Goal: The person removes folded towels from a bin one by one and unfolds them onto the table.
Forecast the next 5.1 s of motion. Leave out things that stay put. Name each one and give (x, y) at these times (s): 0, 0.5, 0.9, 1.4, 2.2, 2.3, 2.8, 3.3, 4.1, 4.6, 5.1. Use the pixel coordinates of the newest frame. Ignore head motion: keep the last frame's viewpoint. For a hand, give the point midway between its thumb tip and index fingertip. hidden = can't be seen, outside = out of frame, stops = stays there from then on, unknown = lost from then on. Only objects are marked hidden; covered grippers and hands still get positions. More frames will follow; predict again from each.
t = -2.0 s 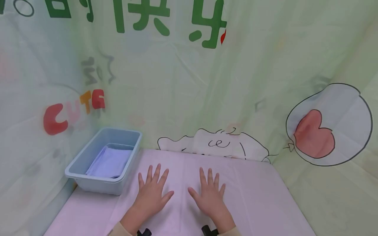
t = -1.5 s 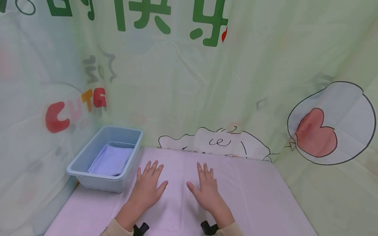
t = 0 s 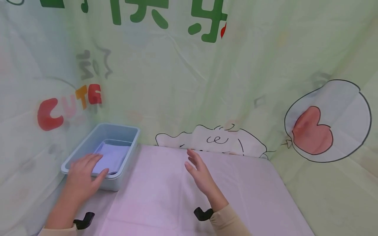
light blue plastic bin: (102, 157) (102, 157) (102, 157) (102, 156) (105, 157) (105, 157) (114, 161) (124, 165) (132, 167) (135, 169) (134, 169)
lavender-blue towel: (110, 158) (110, 158) (110, 158) (110, 158) (109, 159) (109, 159) (119, 163) (128, 166) (136, 169) stops
left hand: (114, 163) (105, 169) (99, 174) (94, 174) (94, 174) (96, 174) (103, 180) (115, 183) (123, 187) (127, 190) (127, 190)
right hand: (195, 155) (187, 152) (182, 150) (179, 147) (174, 143) (174, 143) (172, 144) (172, 138) (165, 132) (160, 129) (154, 131)

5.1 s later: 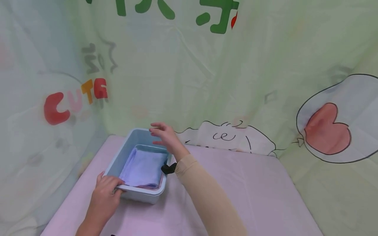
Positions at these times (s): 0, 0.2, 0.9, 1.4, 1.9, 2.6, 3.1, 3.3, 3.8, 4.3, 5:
right hand: (160, 127) (157, 129) (151, 140) (156, 143) (156, 148) (156, 155) (158, 155) (155, 153) (150, 152) (148, 151) (147, 147)

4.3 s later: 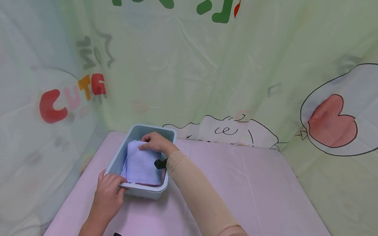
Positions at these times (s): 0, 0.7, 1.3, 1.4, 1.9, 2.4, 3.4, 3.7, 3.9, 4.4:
light blue plastic bin: (141, 162) (141, 162) (141, 163) (141, 163) (141, 163) (140, 163) (126, 159) (123, 157) (121, 156) (120, 153)
lavender-blue towel: (144, 162) (142, 161) (141, 157) (141, 157) (142, 154) (144, 149) (157, 146) (163, 148) (169, 152) (177, 161)
left hand: (134, 184) (134, 184) (133, 184) (134, 184) (133, 184) (133, 184) (122, 180) (120, 178) (118, 176) (113, 172)
right hand: (149, 147) (148, 144) (149, 141) (148, 140) (150, 136) (152, 131) (166, 128) (173, 129) (178, 134) (185, 145)

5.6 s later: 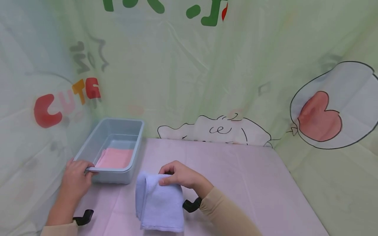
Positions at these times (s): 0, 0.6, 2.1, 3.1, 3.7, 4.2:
lavender-blue towel: (161, 201) (167, 190) (166, 187) stops
left hand: (103, 169) (103, 169) (118, 165) (162, 192) (166, 199) (165, 199)
right hand: (169, 182) (179, 171) (180, 159) (172, 162) (172, 165) (175, 165)

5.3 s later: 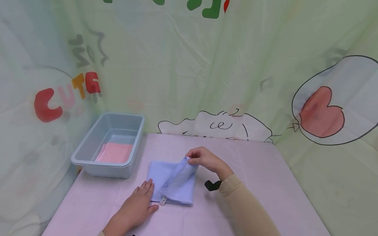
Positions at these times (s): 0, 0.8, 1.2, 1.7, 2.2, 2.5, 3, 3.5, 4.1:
lavender-blue towel: (172, 182) (177, 183) (182, 184) (188, 185) stops
right hand: (196, 161) (215, 166) (223, 169) (228, 168) (229, 160) (225, 156) (215, 161) (212, 169) (214, 170)

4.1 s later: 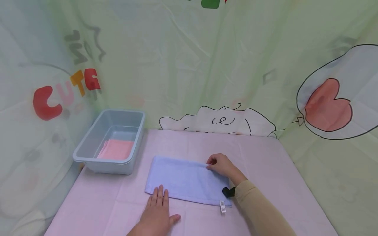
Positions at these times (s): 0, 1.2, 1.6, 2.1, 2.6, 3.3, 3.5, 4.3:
lavender-blue towel: (188, 181) (190, 181) (191, 182) (189, 182) (186, 185) (181, 186) stops
right hand: (216, 166) (221, 173) (222, 178) (221, 183) (216, 192) (209, 201) (207, 202) (208, 196)

